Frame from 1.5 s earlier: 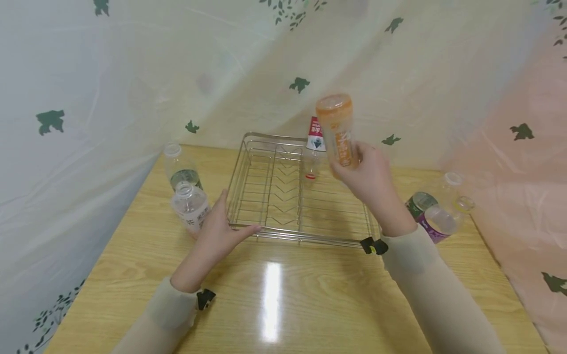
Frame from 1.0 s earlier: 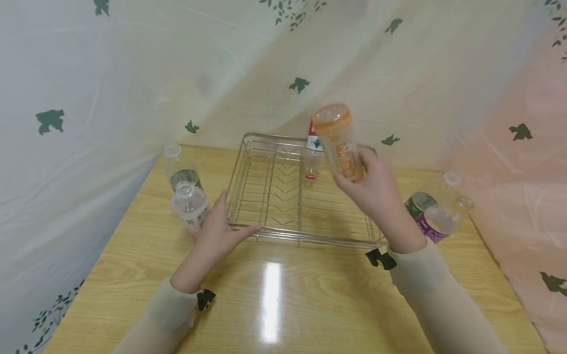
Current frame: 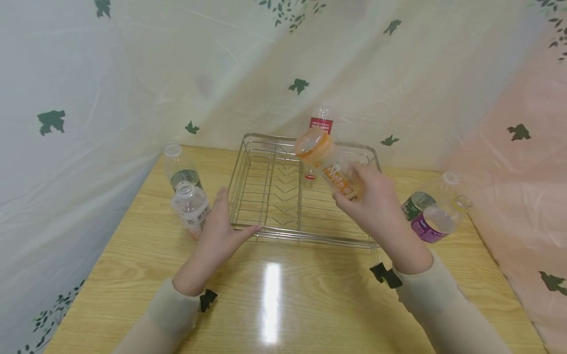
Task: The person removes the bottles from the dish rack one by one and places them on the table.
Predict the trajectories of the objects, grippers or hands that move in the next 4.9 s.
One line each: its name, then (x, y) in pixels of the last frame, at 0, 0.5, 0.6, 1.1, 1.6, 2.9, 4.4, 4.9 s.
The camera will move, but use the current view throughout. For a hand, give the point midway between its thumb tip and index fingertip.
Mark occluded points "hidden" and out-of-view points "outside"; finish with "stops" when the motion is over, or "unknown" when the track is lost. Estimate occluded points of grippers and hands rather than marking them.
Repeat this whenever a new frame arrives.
orange-label plastic bottle: (331, 169) (328, 178) (326, 181) (321, 191) (315, 201) (309, 218) (294, 204) (286, 199)
left hand: (244, 206) (253, 203) (255, 202) (266, 199) (283, 201) (298, 204) (273, 207) (268, 205)
right hand: (340, 183) (338, 191) (338, 192) (334, 201) (328, 211) (319, 220) (372, 207) (379, 219)

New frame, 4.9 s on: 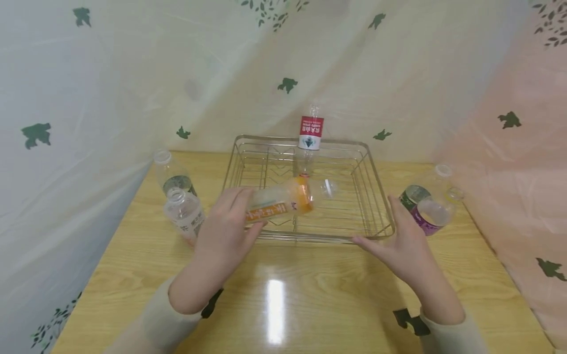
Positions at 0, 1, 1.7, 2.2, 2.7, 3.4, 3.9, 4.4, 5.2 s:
orange-label plastic bottle: (278, 201) (262, 197) (231, 179) (197, 172) hidden hidden (98, 192) (124, 203) (146, 216)
left hand: (260, 207) (247, 205) (220, 192) (194, 183) (156, 178) (125, 183) (118, 198) (132, 211) (154, 219)

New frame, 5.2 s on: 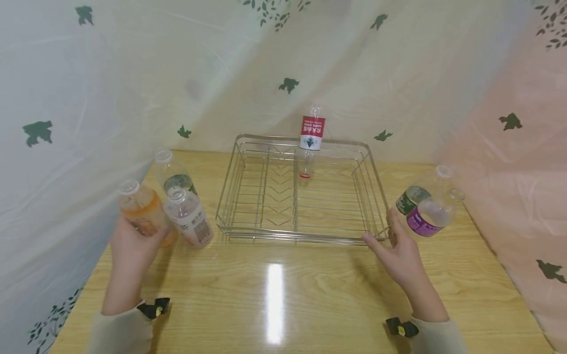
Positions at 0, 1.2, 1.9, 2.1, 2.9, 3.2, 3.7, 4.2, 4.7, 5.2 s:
left hand: (154, 218) (133, 202) (125, 185) (128, 181) (185, 174) (208, 173) (234, 169) (260, 165) (280, 155) (290, 148)

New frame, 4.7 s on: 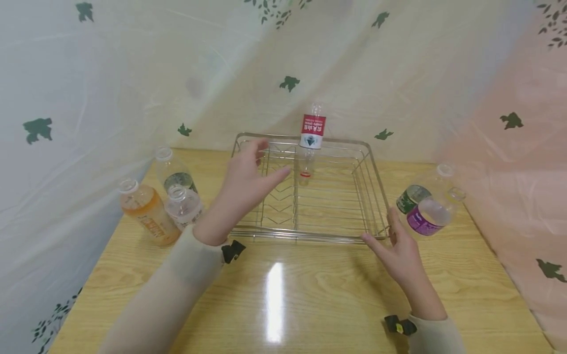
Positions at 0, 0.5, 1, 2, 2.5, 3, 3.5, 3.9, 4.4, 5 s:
red-label water bottle: (311, 140) (311, 140) (311, 140) (313, 139) (312, 138) (314, 138) (312, 138) (312, 137) (315, 128) (320, 123)
left hand: (281, 153) (291, 147) (303, 139) (315, 142) (315, 142) (316, 142) (317, 143) (316, 143) (318, 137) (322, 135)

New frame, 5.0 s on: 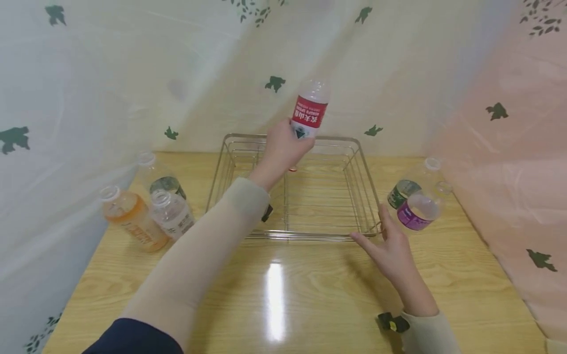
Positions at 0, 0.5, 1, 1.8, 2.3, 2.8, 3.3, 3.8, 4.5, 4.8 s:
red-label water bottle: (306, 124) (311, 132) (303, 150) (290, 169) (289, 180) (290, 192) (296, 199) (304, 207) (313, 217) (315, 219)
left hand: (308, 135) (313, 140) (304, 154) (287, 174) (286, 185) (287, 193) (290, 199) (298, 203) (307, 211) (307, 211)

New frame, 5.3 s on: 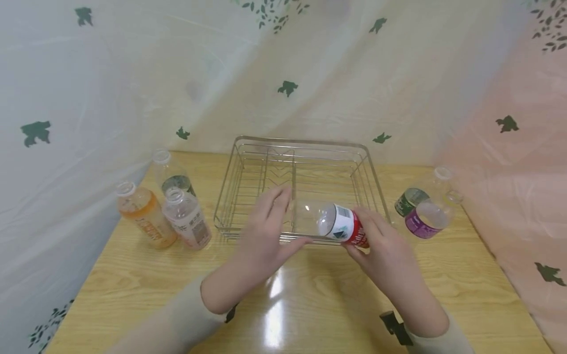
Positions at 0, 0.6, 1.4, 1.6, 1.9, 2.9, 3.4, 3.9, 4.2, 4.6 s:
red-label water bottle: (333, 221) (365, 228) (414, 241) (415, 246) (417, 251) (404, 259) stops
left hand: (303, 213) (253, 209) (239, 213) stops
right hand: (349, 228) (372, 234) (404, 253) (403, 255) (403, 259) (391, 262) (401, 259) (427, 253) (438, 246) (443, 235)

